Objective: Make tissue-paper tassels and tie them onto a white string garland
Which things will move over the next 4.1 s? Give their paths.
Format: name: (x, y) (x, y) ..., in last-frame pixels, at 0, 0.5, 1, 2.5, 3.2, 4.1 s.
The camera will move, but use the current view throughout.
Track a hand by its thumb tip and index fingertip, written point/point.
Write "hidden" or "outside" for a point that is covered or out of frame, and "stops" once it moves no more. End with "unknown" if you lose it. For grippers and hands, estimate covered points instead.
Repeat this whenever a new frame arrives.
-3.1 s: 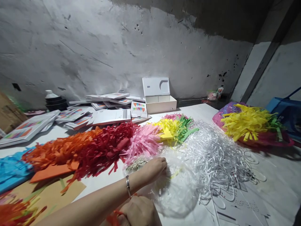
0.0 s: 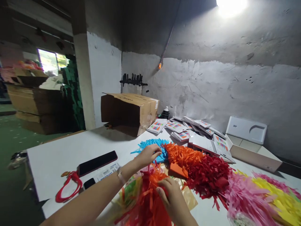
orange tissue-paper tassel: (153, 198) (159, 202) stops
stack of blue fringed tissue sheets: (153, 148) (149, 146) (161, 126) outside outside outside
left hand: (162, 156)/(161, 159) (165, 153)/(165, 149) (173, 111)/(166, 115) outside outside outside
right hand: (159, 187)/(158, 189) (210, 221)/(207, 220) (239, 217)/(241, 215) outside outside outside

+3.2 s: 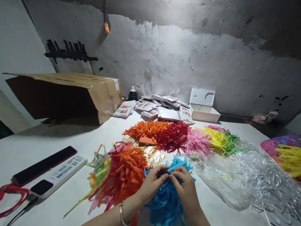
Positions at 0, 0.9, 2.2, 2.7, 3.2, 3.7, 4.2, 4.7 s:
stack of blue fringed tissue sheets: (167, 191) (169, 189) (170, 192) (185, 171) (121, 122) (115, 133) stops
light blue tissue-paper tassel: hidden hidden hidden hidden hidden (181, 188) (194, 216) outside
left hand: (170, 175)/(171, 169) (166, 186)/(172, 174) (173, 181)/(176, 181) (169, 188)/(169, 183) (98, 104)/(98, 103) (141, 151)/(141, 145) outside/(201, 214) (198, 201)/(200, 224)
right hand: (171, 175)/(169, 178) (171, 184)/(171, 175) (186, 177)/(179, 168) (200, 165)/(197, 162) unknown

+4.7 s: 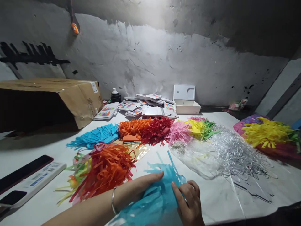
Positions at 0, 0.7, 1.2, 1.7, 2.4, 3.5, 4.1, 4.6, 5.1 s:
light blue tissue-paper tassel: (155, 200) (158, 179) (159, 183) (161, 185) (159, 180) (159, 182) (161, 187) (158, 185) (158, 183)
left hand: (165, 174)/(169, 192) (136, 180)/(141, 171) (156, 198)/(158, 197) unknown
right hand: (180, 195)/(172, 184) (172, 198)/(165, 190) (166, 205)/(163, 196) (168, 186)/(166, 191) (165, 186)/(162, 189) (164, 186)/(162, 191) (171, 189)/(166, 193) (165, 188)/(161, 192) (160, 187)/(159, 194)

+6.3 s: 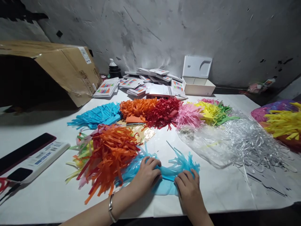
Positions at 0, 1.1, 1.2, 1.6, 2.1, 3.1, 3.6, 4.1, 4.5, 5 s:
light blue tissue-paper tassel: (168, 173) (170, 167) (180, 160) (190, 164) (185, 159) (181, 157) (182, 158) (183, 168) (177, 185) (169, 192)
left hand: (161, 174)/(160, 177) (164, 187)/(169, 185) unknown
right hand: (179, 180)/(174, 181) (187, 166)/(184, 165) (216, 163)/(213, 163) (222, 179)/(210, 171) (219, 170)/(212, 167) (212, 154)/(204, 157) (212, 155)/(204, 155) (210, 160)/(203, 162) (175, 170)/(171, 178) (164, 180)/(163, 189)

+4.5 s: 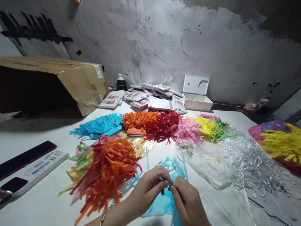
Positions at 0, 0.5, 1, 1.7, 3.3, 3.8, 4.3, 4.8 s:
light blue tissue-paper tassel: (175, 207) (164, 217) (163, 216) (148, 209) (114, 137) stops
light blue fringed tissue sheet: (161, 202) (161, 202) (161, 202) (161, 202) (161, 202) (161, 202) (162, 192) (164, 184)
left hand: (171, 182)/(171, 187) (159, 195)/(162, 199) (157, 200)/(159, 201) (138, 201)/(138, 207) unknown
right hand: (173, 189)/(169, 197) (162, 199)/(160, 210) (164, 202)/(160, 209) (146, 204)/(145, 206) unknown

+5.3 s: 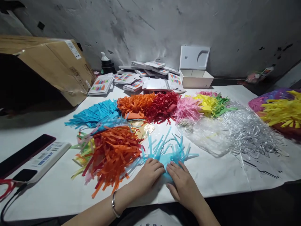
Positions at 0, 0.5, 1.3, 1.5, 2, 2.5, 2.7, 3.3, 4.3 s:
light blue fringed tissue sheet: (166, 161) (171, 170) (162, 169) (165, 165) (167, 163) (165, 163) (163, 169) (162, 171) (162, 171)
left hand: (161, 174)/(165, 175) (165, 192)/(167, 172) (148, 183)/(153, 160) (157, 179)/(164, 176) (158, 157)/(157, 160) (158, 165)/(160, 159) (157, 170)/(160, 173) (156, 173)/(158, 177) (156, 171)/(159, 172)
right hand: (171, 180)/(165, 170) (188, 162)/(190, 156) (175, 181)/(167, 179) (174, 179)/(167, 176) (175, 158)/(174, 157) (169, 168)/(166, 170) (168, 173)/(168, 169) (168, 175)/(162, 175) (165, 171)/(164, 173)

